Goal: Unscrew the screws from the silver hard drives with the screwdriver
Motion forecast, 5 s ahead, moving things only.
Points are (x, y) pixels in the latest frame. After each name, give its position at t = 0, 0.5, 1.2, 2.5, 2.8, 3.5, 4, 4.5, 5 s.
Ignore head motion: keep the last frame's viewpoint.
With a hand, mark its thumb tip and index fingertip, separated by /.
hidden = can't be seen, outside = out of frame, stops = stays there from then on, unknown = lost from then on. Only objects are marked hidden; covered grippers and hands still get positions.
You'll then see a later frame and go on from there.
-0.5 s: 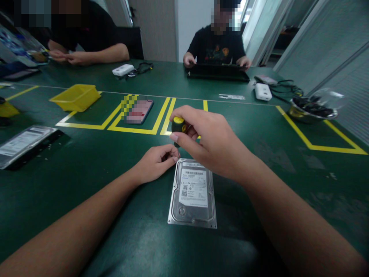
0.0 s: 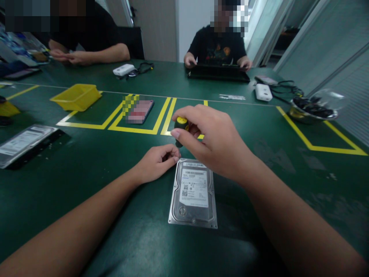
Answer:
right hand: (173, 131)/(173, 124) (175, 133)/(172, 123) (174, 137)/(170, 126) (181, 135)/(165, 120) (174, 132)/(165, 120) (178, 130)/(167, 122) (183, 129)/(170, 124) (187, 130)/(167, 127) (182, 126)/(167, 123)

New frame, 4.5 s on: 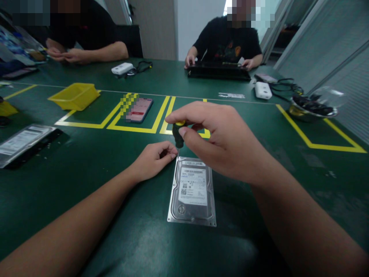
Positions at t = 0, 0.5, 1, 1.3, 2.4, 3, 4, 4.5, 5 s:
black and yellow screwdriver: (179, 135) (179, 135) (177, 135) (178, 135) (180, 135) (179, 135) (174, 137) stops
right hand: (184, 128)/(164, 125) (180, 124)/(164, 121) (178, 126)/(162, 122) (179, 124)/(164, 121) (179, 126)/(168, 122) (187, 125)/(166, 122) (180, 135)/(157, 135) (181, 134)/(158, 130) (178, 136)/(154, 129)

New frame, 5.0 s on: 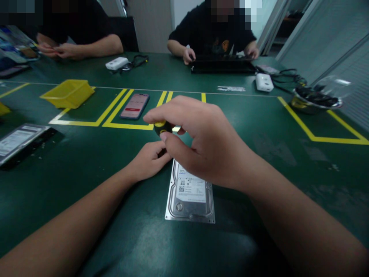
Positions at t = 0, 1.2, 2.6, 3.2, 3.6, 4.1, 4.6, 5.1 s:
right hand: (171, 131)/(144, 124) (171, 128)/(144, 127) (169, 132)/(143, 130) (170, 137)/(141, 129) (157, 134)/(144, 128) (158, 130)/(153, 134) (170, 128)/(155, 119) (166, 128)/(158, 128)

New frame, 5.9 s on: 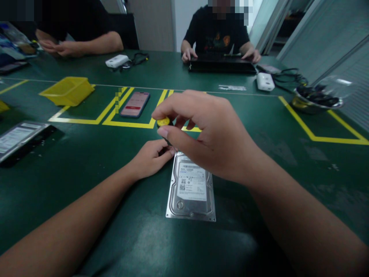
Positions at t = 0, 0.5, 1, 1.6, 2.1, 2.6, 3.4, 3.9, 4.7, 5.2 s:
black and yellow screwdriver: (166, 130) (161, 131) (163, 129) (171, 132) (172, 131) (173, 130) (175, 127) (177, 127) (171, 129) (170, 128)
right hand: (165, 129)/(158, 127) (158, 135)/(153, 133) (157, 134)/(153, 132) (162, 124)/(162, 126) (169, 117)/(167, 123) (165, 120)/(161, 118) (181, 115)/(161, 112) (182, 117)/(164, 109) (175, 125)/(157, 130) (176, 126)/(155, 127)

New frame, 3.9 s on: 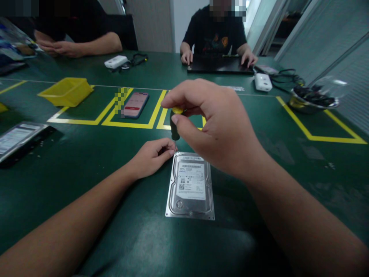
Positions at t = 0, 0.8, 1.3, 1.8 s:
right hand: (181, 116)/(163, 109) (174, 124)/(156, 129) (175, 125)/(155, 126) (165, 121)/(155, 123)

